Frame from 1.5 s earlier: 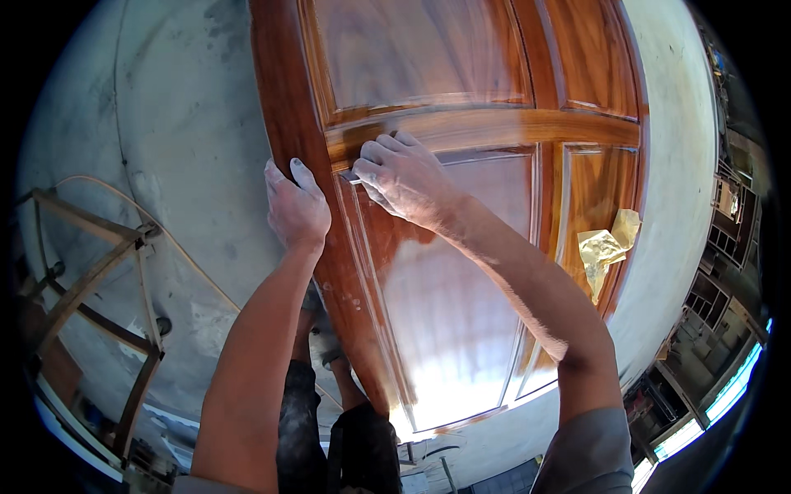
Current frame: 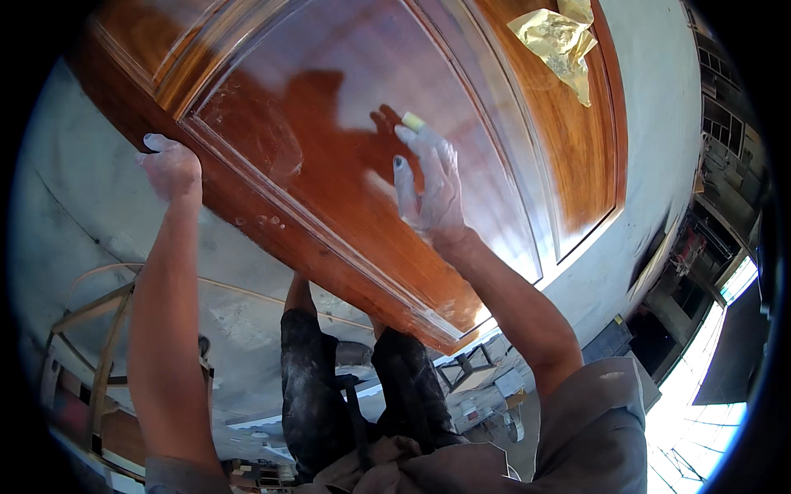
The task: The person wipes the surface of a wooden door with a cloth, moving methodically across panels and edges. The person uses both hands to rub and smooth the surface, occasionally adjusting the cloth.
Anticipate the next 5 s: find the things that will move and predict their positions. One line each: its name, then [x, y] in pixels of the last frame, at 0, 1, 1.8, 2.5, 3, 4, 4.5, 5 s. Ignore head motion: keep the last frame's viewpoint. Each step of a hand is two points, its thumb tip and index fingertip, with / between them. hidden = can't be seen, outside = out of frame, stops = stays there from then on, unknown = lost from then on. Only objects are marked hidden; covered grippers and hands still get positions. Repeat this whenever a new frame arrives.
pale green sandpaper piece: hidden [378, 353] [389, 361] [420, 331] [417, 303] [429, 315] stops
left hand: [150, 137]/[145, 160] [346, 326]/[357, 319] [377, 349]/[387, 340] [428, 334]/[418, 323] [436, 301]/[416, 297] [439, 311]/[423, 301] [446, 308]/[426, 298] [446, 305]/[425, 297]
right hand: [400, 160]/[400, 129] [401, 353]/[401, 338] [400, 367]/[400, 367] [479, 246]/[487, 225] [502, 197]/[519, 175] stops

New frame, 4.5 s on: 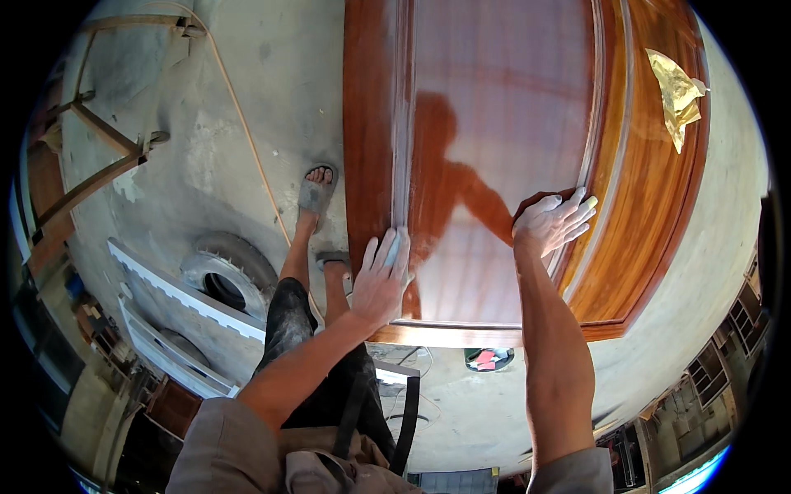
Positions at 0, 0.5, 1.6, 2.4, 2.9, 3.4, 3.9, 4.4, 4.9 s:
pale green sandpaper piece: [394, 251] [394, 250] [396, 113] [397, 111] [395, 82] [397, 52] [395, 60] [398, 14] [394, 25]
left hand: [410, 270]/[406, 229] [414, 265]/[407, 223] [418, 144]/[410, 100] [417, 131]/[407, 89] [415, 100]/[407, 55] [415, 78]/[399, 36] [416, 68]/[405, 32] [415, 57]/[405, 17] [414, 40]/[407, 5]

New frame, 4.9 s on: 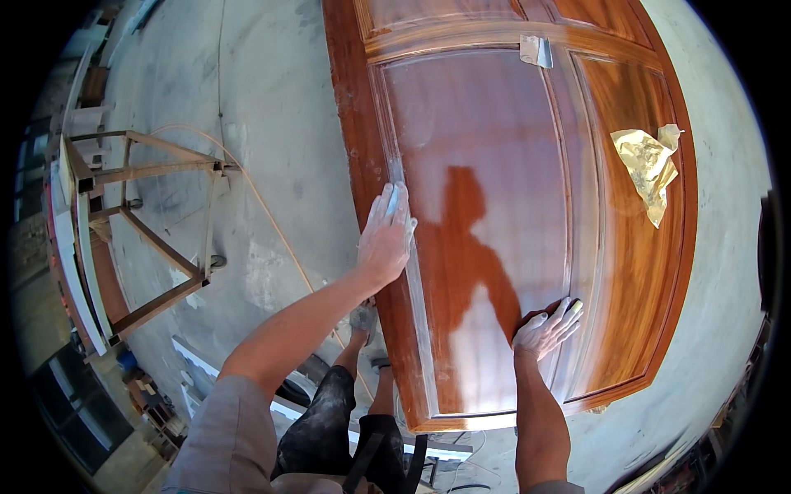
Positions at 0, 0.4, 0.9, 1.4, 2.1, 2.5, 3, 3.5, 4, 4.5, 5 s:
pale green sandpaper piece: [394, 201] [376, 118] [378, 103] [386, 143] [373, 80] [390, 164] [379, 137] [392, 158] [372, 91] [386, 175] [408, 231]
left hand: [412, 211]/[399, 178] [398, 135]/[385, 109] [398, 121]/[385, 98] [403, 147]/[386, 122] [383, 90]/[370, 71] [403, 174]/[391, 147] [386, 152]/[382, 132] [409, 161]/[385, 119] [402, 114]/[375, 89] [414, 211]/[397, 175] [432, 262]/[407, 226]

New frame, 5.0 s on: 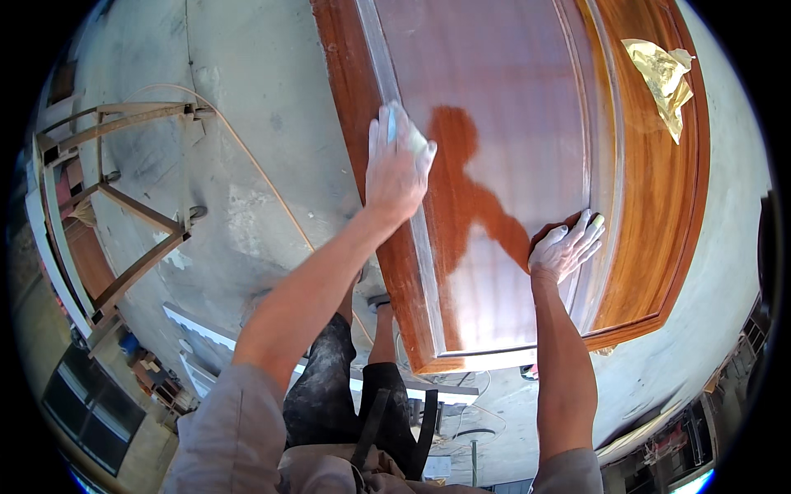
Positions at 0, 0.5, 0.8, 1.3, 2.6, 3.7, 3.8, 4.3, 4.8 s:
pale green sandpaper piece: [405, 131] [428, 250] [402, 130] [426, 204] [479, 124] [503, 200] [503, 198] [590, 185] [598, 150]
left hand: [434, 167]/[404, 125] [450, 270]/[425, 230] [432, 156]/[403, 113] [456, 219]/[420, 170] [481, 100]/[479, 101] [496, 168]/[499, 175] [497, 168]/[500, 176] [478, 41]/[480, 23] [421, 12]/outside
right hand: [564, 228]/[590, 212] [565, 226]/[592, 211] [561, 231]/[590, 215] [548, 230]/[581, 214] [535, 234]/[570, 215] [517, 191]/[517, 164] [509, 195]/[515, 165] [584, 206]/[609, 177] [582, 172]/[609, 133]

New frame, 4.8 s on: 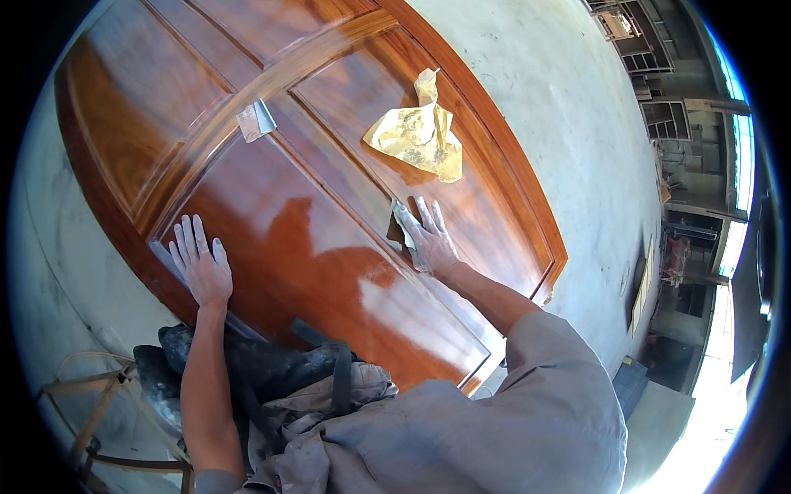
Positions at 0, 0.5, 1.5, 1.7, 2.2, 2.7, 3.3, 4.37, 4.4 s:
pale green sandpaper piece: [403, 225] [442, 268] [329, 143] [343, 160] [298, 107] [322, 134] [324, 136] [404, 217] [413, 231]
right hand: [404, 249]/[401, 208] [442, 289]/[437, 250] [344, 168]/[329, 125] [353, 179]/[338, 137] [307, 127]/[293, 89] [328, 152]/[318, 116] [333, 158]/[323, 117] [400, 229]/[389, 196] [415, 246]/[405, 214]

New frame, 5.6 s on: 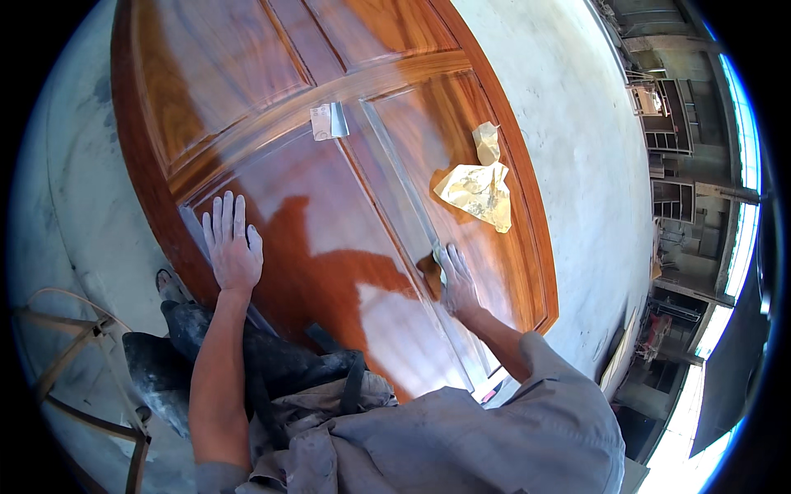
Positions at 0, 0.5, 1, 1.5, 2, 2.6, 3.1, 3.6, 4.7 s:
pale green sandpaper piece: [440, 263] [450, 307] [457, 294] [454, 283] [428, 227] [407, 183] [378, 116] [416, 209] [416, 203]
right hand: [441, 274]/[441, 245] [448, 308]/[461, 284] [463, 292]/[460, 283] [450, 280]/[454, 279] [431, 231]/[433, 231] [401, 167]/[407, 170] [374, 102]/[382, 106] [412, 193]/[419, 198] [416, 185]/[421, 184]

